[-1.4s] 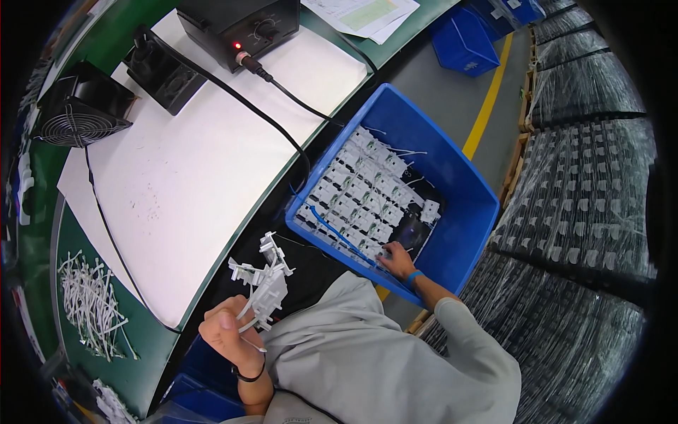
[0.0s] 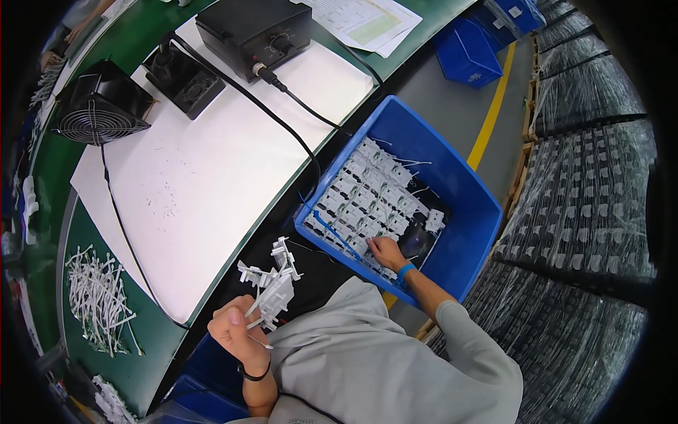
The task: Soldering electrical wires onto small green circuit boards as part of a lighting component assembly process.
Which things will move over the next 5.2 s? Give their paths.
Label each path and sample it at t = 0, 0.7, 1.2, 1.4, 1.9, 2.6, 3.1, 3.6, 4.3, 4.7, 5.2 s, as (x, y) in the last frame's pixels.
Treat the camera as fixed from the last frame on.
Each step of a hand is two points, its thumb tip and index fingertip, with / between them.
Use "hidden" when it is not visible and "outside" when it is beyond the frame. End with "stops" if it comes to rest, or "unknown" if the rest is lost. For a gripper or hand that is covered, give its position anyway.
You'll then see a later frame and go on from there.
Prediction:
bunch of white plastic parts with wires: (274, 288) (279, 287) (283, 286) (281, 286) (283, 284) (317, 296) (329, 293) (341, 293) (330, 290) stops
white plastic part with wire leads: (434, 220) (434, 220) (434, 220) (434, 220) (434, 220) (433, 217) (431, 216) (438, 218) (434, 218) (436, 213) (419, 197)
left hand: (230, 307)/(244, 328) (241, 312)/(253, 316) (243, 311)/(255, 317) (241, 312)/(253, 318) (241, 309)/(252, 325) (284, 337)/(279, 345) (295, 338)/(295, 341) (313, 333)/(303, 350) (302, 325)/(292, 342) (301, 328)/(297, 335) (300, 325)/(297, 333)
right hand: (368, 240)/(373, 246) (378, 228)/(376, 229) (383, 243)/(386, 239) (372, 255)/(377, 247) (367, 259)/(373, 246) (423, 217)/(441, 213) (433, 213)/(436, 212) (424, 198)/(426, 205) (417, 196)/(418, 200) (421, 200)/(423, 202) (408, 198)/(411, 194)

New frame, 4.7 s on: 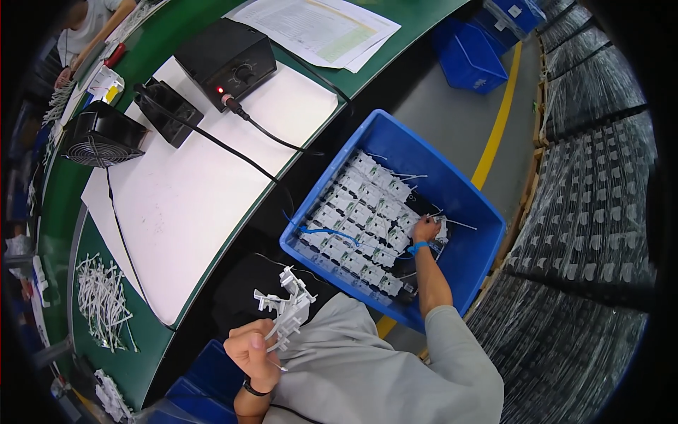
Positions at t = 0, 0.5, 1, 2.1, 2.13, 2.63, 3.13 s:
white plastic part with wire leads: (440, 227) (421, 211) (415, 203) (419, 205) (419, 205) hidden hidden
left hand: (258, 339)/(262, 346) (258, 336)/(263, 343) (255, 331)/(263, 344) (263, 337)/(268, 348) (263, 338)/(269, 348) (379, 280)/(378, 296) (434, 258)/(426, 261)
right hand: (424, 214)/(426, 216) (409, 213)/(412, 208) (404, 209)/(409, 202) (402, 239)/(414, 234) (401, 240)/(413, 236) (407, 269)/(418, 248) (414, 257)/(418, 252)

